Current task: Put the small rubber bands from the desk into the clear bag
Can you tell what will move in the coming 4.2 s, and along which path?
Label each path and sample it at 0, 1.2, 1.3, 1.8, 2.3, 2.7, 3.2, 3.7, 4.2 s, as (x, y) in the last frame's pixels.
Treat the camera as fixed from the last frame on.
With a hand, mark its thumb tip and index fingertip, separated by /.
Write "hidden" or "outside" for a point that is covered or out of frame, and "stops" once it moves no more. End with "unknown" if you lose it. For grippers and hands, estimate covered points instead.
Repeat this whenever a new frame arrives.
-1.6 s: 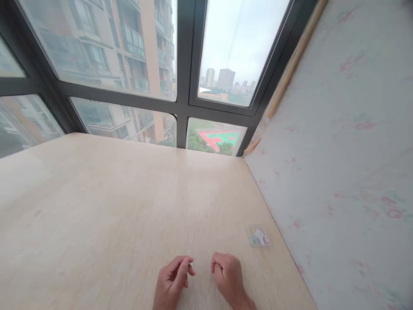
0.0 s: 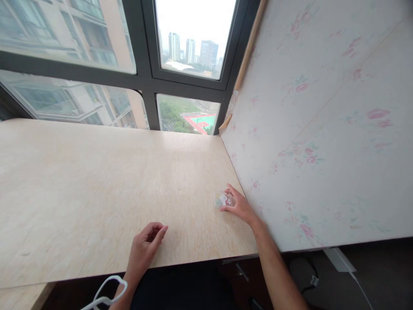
clear plastic box: (225, 201) (157, 217) (157, 217) (156, 218) (151, 217) (151, 219) (151, 220) (155, 221) (149, 220)
clear lid with white label: (226, 199) (158, 213) (158, 213) (157, 213) (151, 213) (151, 215) (152, 214) (163, 211) (169, 201)
bunch of colored rubber bands: (223, 202) (156, 218) (157, 218) (156, 219) (152, 219) (151, 221) (152, 223) (156, 222) (150, 219)
left hand: (167, 228)/(164, 232) (156, 228)/(143, 201) (157, 226)/(144, 199) (156, 224)/(142, 204) (155, 224)/(145, 207) (154, 226)/(146, 208) (155, 228)/(146, 208) (159, 230)/(150, 207) (151, 227)/(141, 212)
right hand: (221, 208)/(226, 183) (156, 224)/(161, 199) (156, 223)/(160, 201) (159, 217)/(159, 206) (158, 220)/(156, 208) (158, 223)/(153, 212) (159, 221)/(154, 213) (167, 206)/(163, 202) (170, 204)/(171, 194)

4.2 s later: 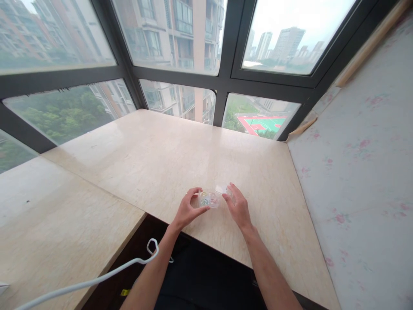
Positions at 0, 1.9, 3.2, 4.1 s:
clear plastic box: (207, 200) (152, 153) (270, 211) (274, 215)
clear lid with white label: (224, 191) (281, 231) (302, 233) (301, 237)
bunch of colored rubber bands: (207, 200) (159, 166) (159, 166) (170, 164)
left hand: (208, 207)/(202, 191) (152, 140)/(155, 148) (268, 218)/(267, 195) (171, 159)/(169, 161)
right hand: (225, 194)/(227, 186) (279, 234)/(283, 224) (298, 232)/(300, 227) (296, 236)/(295, 233)

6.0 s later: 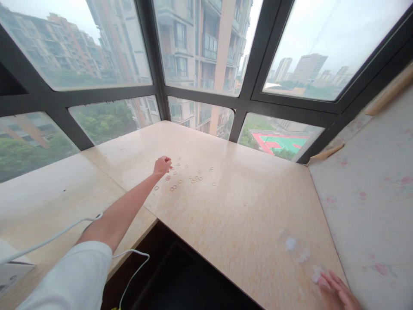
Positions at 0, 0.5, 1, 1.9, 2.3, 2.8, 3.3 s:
left hand: (170, 163)/(171, 162) (169, 179)/(170, 179) (190, 175)/(188, 176) (173, 187)/(175, 183) (177, 173)/(178, 172) (241, 211)/(240, 211) (244, 221)/(243, 223)

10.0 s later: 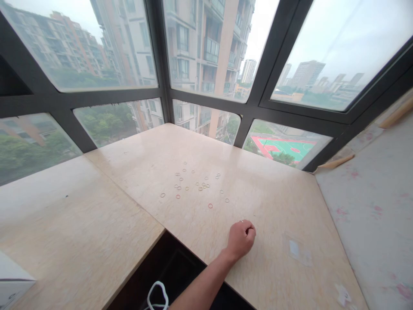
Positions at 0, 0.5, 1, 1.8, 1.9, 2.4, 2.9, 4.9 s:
red rubber band: (210, 206) (210, 206) (210, 206) (211, 205) (214, 205) (276, 222) (296, 236) (289, 239)
left hand: (250, 230)/(255, 236) (246, 236)/(253, 242) (210, 200)/(213, 201) (210, 205)/(210, 208) (213, 204)/(214, 207) (279, 217)/(274, 220) (296, 235)/(296, 236) (179, 196)/(179, 197)

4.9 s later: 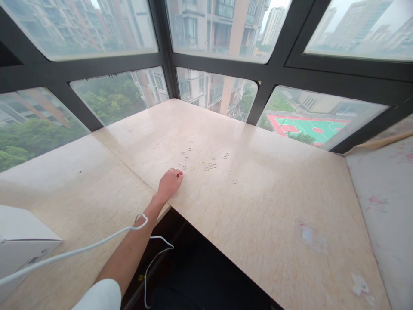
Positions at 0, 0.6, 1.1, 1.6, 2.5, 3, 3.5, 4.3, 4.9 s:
red rubber band: (183, 176) (188, 175) (216, 183) (260, 212) (314, 226) (302, 226) stops
dark rubber band: (168, 173) (168, 173) (168, 173) (168, 173) (168, 173) (168, 173) (168, 173) (176, 164) (183, 168)
left hand: (183, 175)/(184, 176) (187, 174)/(186, 177) (213, 180)/(212, 184) (250, 208)/(258, 212) (266, 214)/(266, 216) (266, 214)/(267, 216) (248, 200)/(251, 195) (175, 165)/(177, 165) (184, 169)/(184, 170)

